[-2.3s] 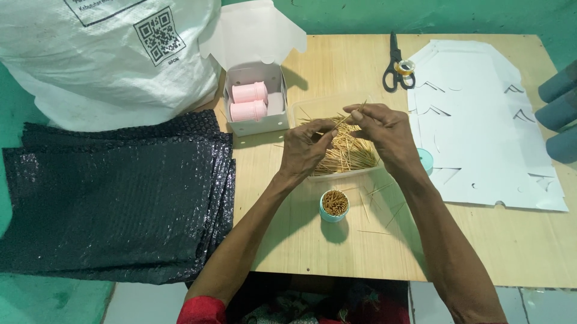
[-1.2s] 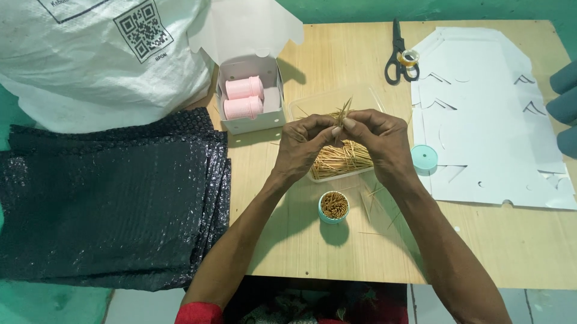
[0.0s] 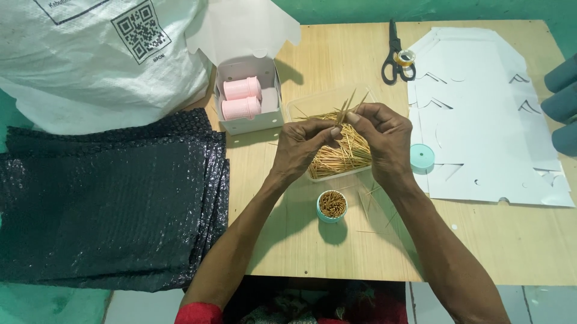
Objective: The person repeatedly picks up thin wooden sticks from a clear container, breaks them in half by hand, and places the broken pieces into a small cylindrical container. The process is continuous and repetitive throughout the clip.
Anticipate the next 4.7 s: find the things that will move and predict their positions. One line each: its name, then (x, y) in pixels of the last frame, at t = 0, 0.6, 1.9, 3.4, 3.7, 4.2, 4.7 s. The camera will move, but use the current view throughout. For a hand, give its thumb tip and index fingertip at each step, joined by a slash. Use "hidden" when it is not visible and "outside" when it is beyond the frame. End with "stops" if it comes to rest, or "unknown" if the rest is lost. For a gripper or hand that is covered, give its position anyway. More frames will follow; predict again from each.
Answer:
right hand: (351, 115)/(352, 112) (344, 116)/(352, 104) (347, 123)/(346, 115) (345, 120)/(349, 110) (339, 122)/(347, 115) (342, 126)/(347, 114) (348, 123)/(350, 115)

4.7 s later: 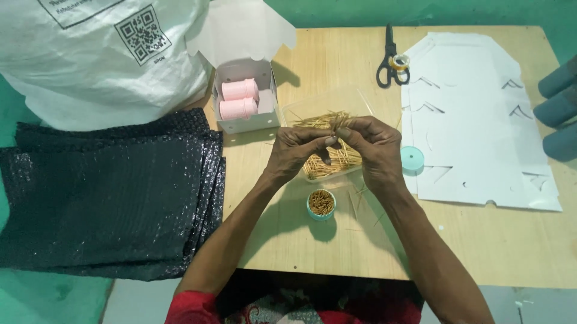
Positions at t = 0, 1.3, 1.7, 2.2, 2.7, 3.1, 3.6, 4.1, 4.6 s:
small bunch of wooden toothpicks: (337, 129) (318, 195) hidden hidden hidden hidden hidden hidden hidden
small bunch of wooden toothpicks: hidden hidden hidden hidden hidden (348, 124) (340, 127) (330, 117) (318, 107)
left hand: (332, 141)/(337, 130) (321, 186)/(327, 182) (318, 175)/(318, 170) (316, 171)/(317, 166) (323, 115)/(330, 109) (325, 119)/(330, 109) (338, 142)/(340, 130) (328, 122)/(333, 113) (318, 114)/(322, 109)
right hand: (337, 129)/(339, 121) (322, 203)/(318, 193) (310, 218)/(312, 199) (342, 180)/(338, 167) (331, 158)/(335, 153) (348, 129)/(344, 124) (339, 123)/(339, 124) (351, 124)/(344, 118) (340, 141)/(336, 138)

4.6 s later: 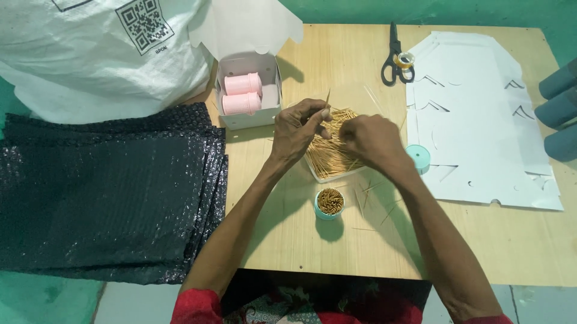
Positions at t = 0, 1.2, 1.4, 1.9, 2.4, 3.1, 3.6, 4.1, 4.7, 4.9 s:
small bunch of wooden toothpicks: (326, 104) (337, 116) (342, 117) (333, 109) (329, 106) (337, 114) (343, 117) (347, 118) (349, 134) (354, 136)
left hand: (327, 111)/(330, 106) (338, 114)/(337, 108) (343, 121)/(342, 113) (338, 113)/(338, 108) (333, 111)/(332, 106) (340, 119)/(341, 112) (343, 124)/(345, 116) (343, 127)/(344, 119) (351, 140)/(360, 129) (354, 145)/(363, 135)
right hand: (345, 139)/(341, 137) (346, 123)/(349, 118) (339, 129)/(340, 120) (347, 148)/(339, 142) (347, 147)/(343, 145) (350, 122)/(350, 117) (348, 119)/(348, 113) (355, 114)/(354, 104) (352, 129)/(354, 117) (355, 128)/(353, 122)

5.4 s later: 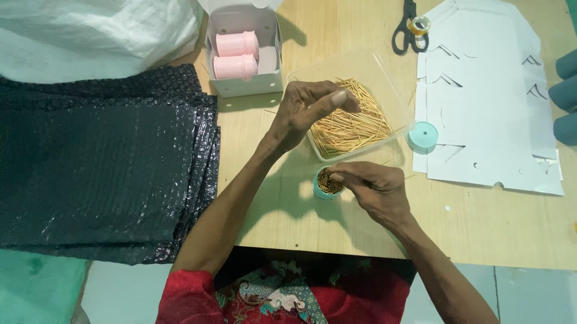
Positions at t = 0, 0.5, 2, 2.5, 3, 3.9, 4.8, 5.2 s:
small bunch of wooden toothpicks: hidden hidden hidden hidden hidden (355, 95) (349, 97) (342, 79)
left hand: (352, 99)/(364, 96) (336, 101)/(344, 93) (356, 225)/(339, 168) (312, 185)/(309, 168) (330, 110)/(336, 113) (351, 107)/(354, 98) (347, 102)/(353, 90) (342, 88)/(349, 79)
right hand: (330, 173)/(329, 164) (326, 192)/(332, 170) (318, 220)/(319, 186) (363, 172)/(360, 153) (364, 110)/(365, 109) (360, 83)/(359, 81) (353, 89)/(354, 82) (352, 137)/(347, 131)

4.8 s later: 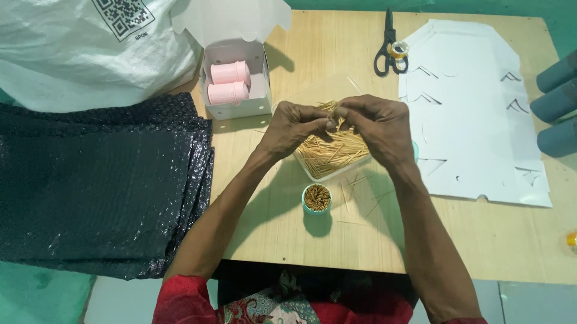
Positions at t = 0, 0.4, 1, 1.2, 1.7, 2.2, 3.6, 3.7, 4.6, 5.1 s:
small bunch of wooden toothpicks: (334, 117) (327, 101) (330, 106) (330, 103) (323, 93) (339, 109) (319, 199) (318, 200) hidden hidden
left hand: (333, 121)/(338, 110) (327, 109)/(334, 100) (334, 115)/(338, 106) (333, 112)/(334, 106) (328, 102)/(328, 98) (339, 115)/(339, 108) (318, 224)/(305, 196) (333, 227)/(316, 191) (323, 223)/(320, 190) (328, 229)/(315, 190)
right hand: (337, 109)/(337, 103) (342, 154)/(337, 149) (349, 153)/(343, 152) (349, 143)/(341, 139) (350, 130)/(342, 124) (342, 112)/(345, 109) (320, 194)/(313, 190) (320, 196)/(313, 191) (317, 224)/(314, 202) (316, 222)/(312, 202)

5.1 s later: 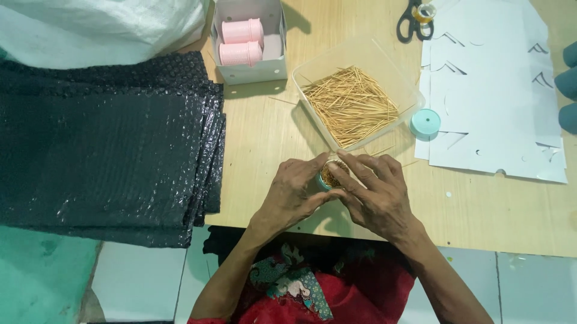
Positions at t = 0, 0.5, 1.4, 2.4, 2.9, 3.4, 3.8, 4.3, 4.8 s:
small bunch of wooden toothpicks: hidden hidden hidden (350, 83) (340, 71) (324, 48) (323, 46) (338, 63) (328, 54)
left hand: (340, 196)/(328, 157) (317, 144)/(330, 130) (331, 93)/(344, 81) (346, 92)/(350, 85) (341, 79)/(340, 72) (330, 57)/(329, 51) (329, 54)/(329, 50) (343, 72)/(344, 68) (333, 63)/(332, 59)
right hand: (329, 188)/(327, 167) (381, 119)/(376, 123) (357, 83)/(359, 77) (358, 77)/(360, 71) (343, 115)/(342, 108) (335, 97)/(329, 91) (350, 84)/(342, 79) (347, 58)/(349, 57) (360, 103)/(355, 97)

